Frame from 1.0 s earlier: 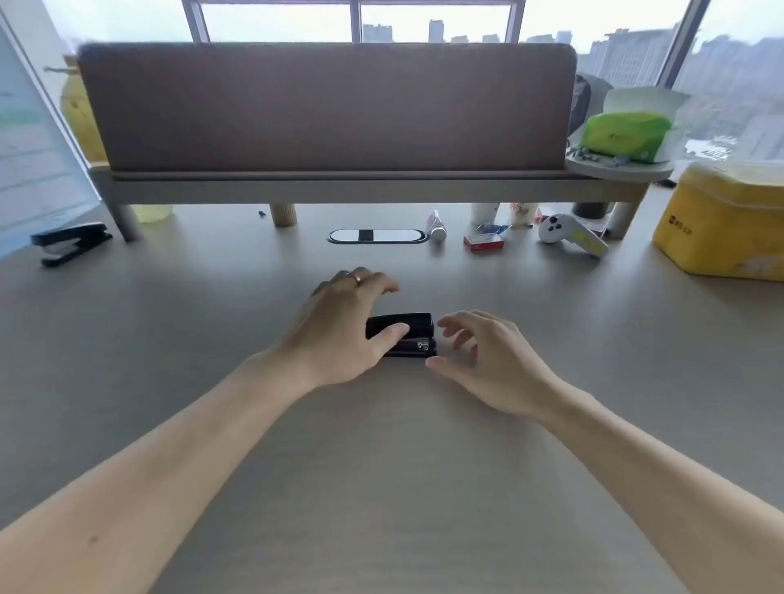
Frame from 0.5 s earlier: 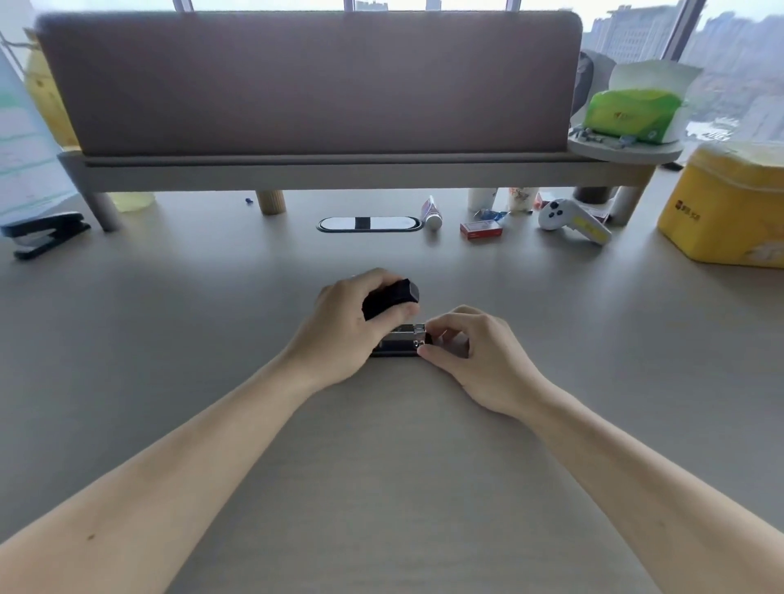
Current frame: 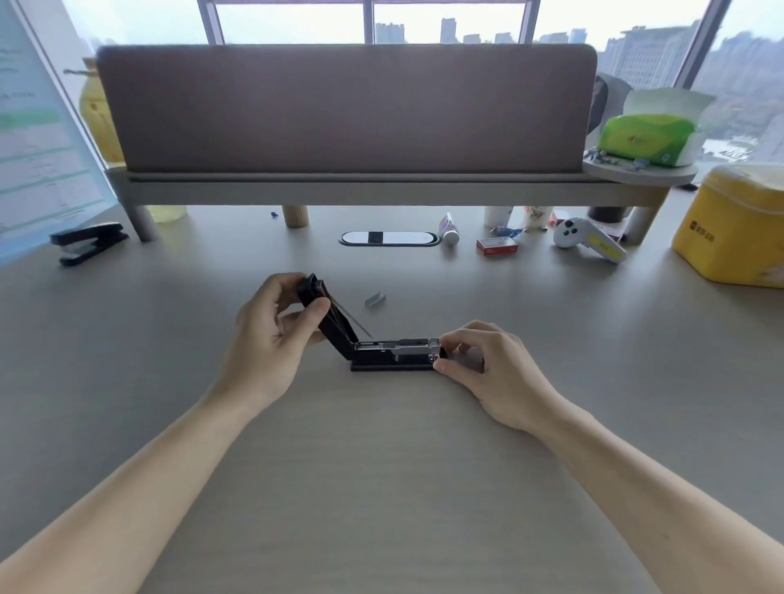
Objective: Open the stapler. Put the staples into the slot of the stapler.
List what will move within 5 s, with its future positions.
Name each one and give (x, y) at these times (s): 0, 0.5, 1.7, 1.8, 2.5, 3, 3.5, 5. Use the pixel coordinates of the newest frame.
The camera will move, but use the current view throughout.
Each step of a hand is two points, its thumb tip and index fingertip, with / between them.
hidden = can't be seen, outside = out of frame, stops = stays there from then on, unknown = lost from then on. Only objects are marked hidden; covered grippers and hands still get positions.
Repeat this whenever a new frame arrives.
black stapler: (382, 349) (370, 352) (384, 352) (384, 352) (384, 352) (384, 352) (396, 358) (384, 354)
small silver strip of staples: (375, 299) (375, 299) (382, 295) (389, 294) (411, 316) (417, 317) (416, 339) hidden
left hand: (323, 301)/(317, 290) (297, 357)/(298, 339) (374, 298)/(374, 286) (381, 298)/(381, 284) (414, 320)/(413, 306) (410, 322)/(403, 317) (408, 340)/(411, 341) (350, 366)/(351, 350)
right hand: (436, 362)/(437, 355) (436, 362)/(435, 353) (452, 329)/(445, 318) (453, 329)/(443, 318) (419, 309)/(422, 318) (420, 322)/(432, 319) (443, 354)/(443, 345) (438, 358)/(433, 339)

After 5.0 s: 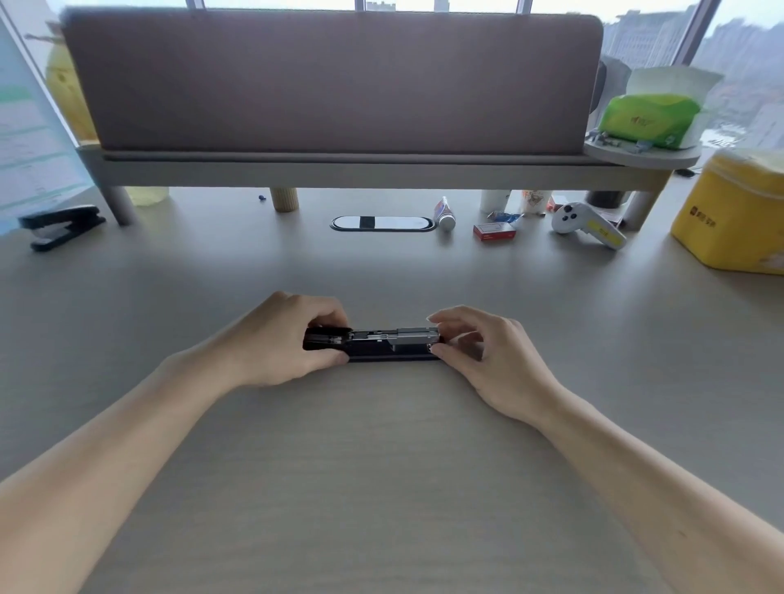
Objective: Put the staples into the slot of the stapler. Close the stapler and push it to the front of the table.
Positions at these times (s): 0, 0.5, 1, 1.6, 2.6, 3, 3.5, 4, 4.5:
black stapler: (380, 344) (379, 342) (394, 333) (414, 335) (395, 334) (373, 305) (349, 243) (350, 232) (349, 232)
left hand: (344, 357)/(345, 339) (341, 341)/(342, 314) (410, 346)/(403, 315) (422, 289)/(381, 328) (391, 345)/(373, 316) (357, 325)/(337, 308) (338, 258)/(323, 248) (340, 246)/(325, 234) (341, 245)/(324, 234)
right hand: (436, 348)/(431, 328) (435, 349)/(431, 338) (434, 349)/(437, 343) (427, 359)/(436, 312) (418, 353)/(447, 297) (409, 368)/(440, 302) (408, 350)/(430, 291) stops

